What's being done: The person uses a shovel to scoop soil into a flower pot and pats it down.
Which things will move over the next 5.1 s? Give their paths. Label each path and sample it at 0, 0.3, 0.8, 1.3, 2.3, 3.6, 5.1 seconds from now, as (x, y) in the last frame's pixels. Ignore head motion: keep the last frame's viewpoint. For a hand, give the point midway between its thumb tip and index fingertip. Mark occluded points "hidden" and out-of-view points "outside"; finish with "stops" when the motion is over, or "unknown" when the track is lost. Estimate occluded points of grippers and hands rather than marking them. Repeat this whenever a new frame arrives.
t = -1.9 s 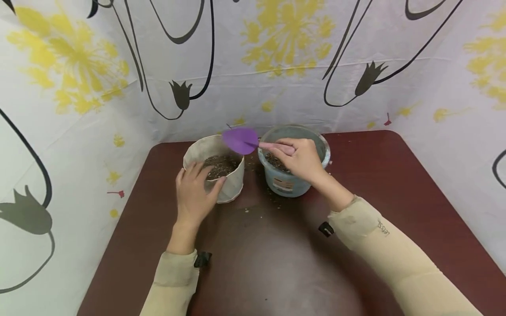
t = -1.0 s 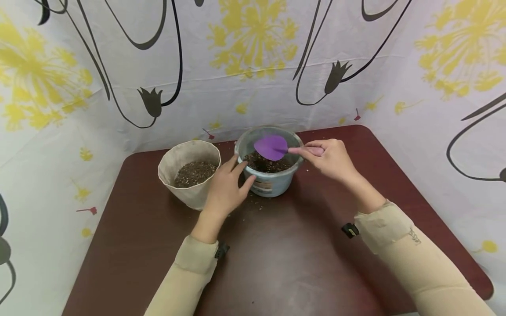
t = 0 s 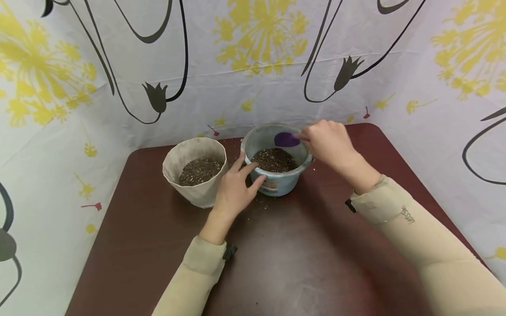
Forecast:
purple shovel with pink handle: (296, 138) (289, 156) (295, 159) (291, 161) (284, 162) (309, 155) (277, 142)
left hand: (266, 170) (266, 170) (266, 171) (266, 171) (266, 171) (266, 171) (204, 169)
right hand: (304, 142) (301, 153) (308, 157) (298, 156) (299, 156) (330, 154) (296, 137)

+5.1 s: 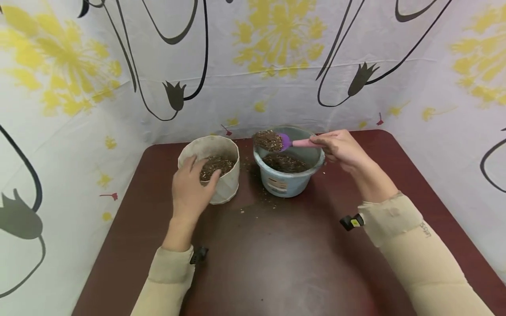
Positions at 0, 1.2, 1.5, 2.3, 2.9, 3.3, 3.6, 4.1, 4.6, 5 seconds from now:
purple shovel with pink handle: (289, 143) (232, 147) (249, 140) (303, 144) (288, 165) (308, 154) (300, 143) (304, 150) (298, 162) (292, 164)
left hand: (218, 166) (208, 173) (213, 169) (270, 163) (277, 167) stops
right hand: (308, 140) (250, 157) (264, 143) (317, 144) (300, 162) (320, 154) (311, 146) (313, 152) (306, 158) (306, 158)

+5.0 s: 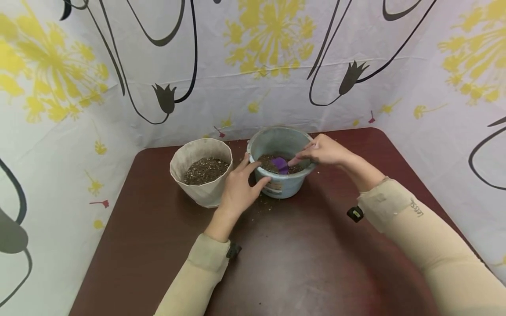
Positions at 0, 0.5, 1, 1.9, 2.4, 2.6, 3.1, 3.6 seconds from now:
purple shovel with pink handle: (287, 164) (290, 158) (305, 155) (313, 156) (309, 156) (301, 151) (254, 145) (226, 155)
left hand: (271, 169) (270, 170) (270, 170) (270, 170) (261, 166) (241, 168) (200, 180) (198, 181)
right hand: (300, 158) (308, 152) (329, 156) (336, 158) (328, 153) (320, 148) (283, 146) (236, 155)

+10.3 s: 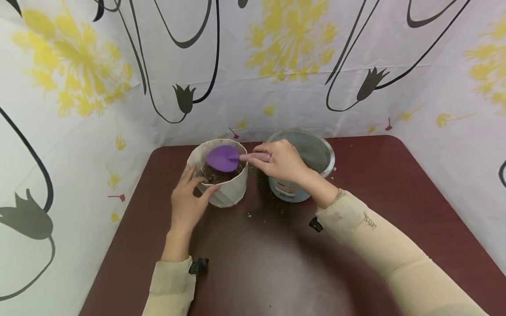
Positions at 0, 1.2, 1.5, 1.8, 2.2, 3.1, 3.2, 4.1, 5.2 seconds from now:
purple shovel with pink handle: (239, 158) (235, 170) (241, 162) (239, 165) (243, 164) (241, 166) (240, 168) (244, 165) (244, 166)
white flower pot: (219, 172) (221, 176) (221, 175) (222, 177) (222, 177) (225, 175) (227, 175) stops
left hand: (217, 185) (222, 187) (212, 187) (222, 191) (228, 191) (225, 190) (226, 189) (230, 192) (238, 193)
right hand: (254, 157) (244, 171) (251, 163) (249, 164) (251, 161) (247, 165) (246, 168) (252, 164) (252, 166)

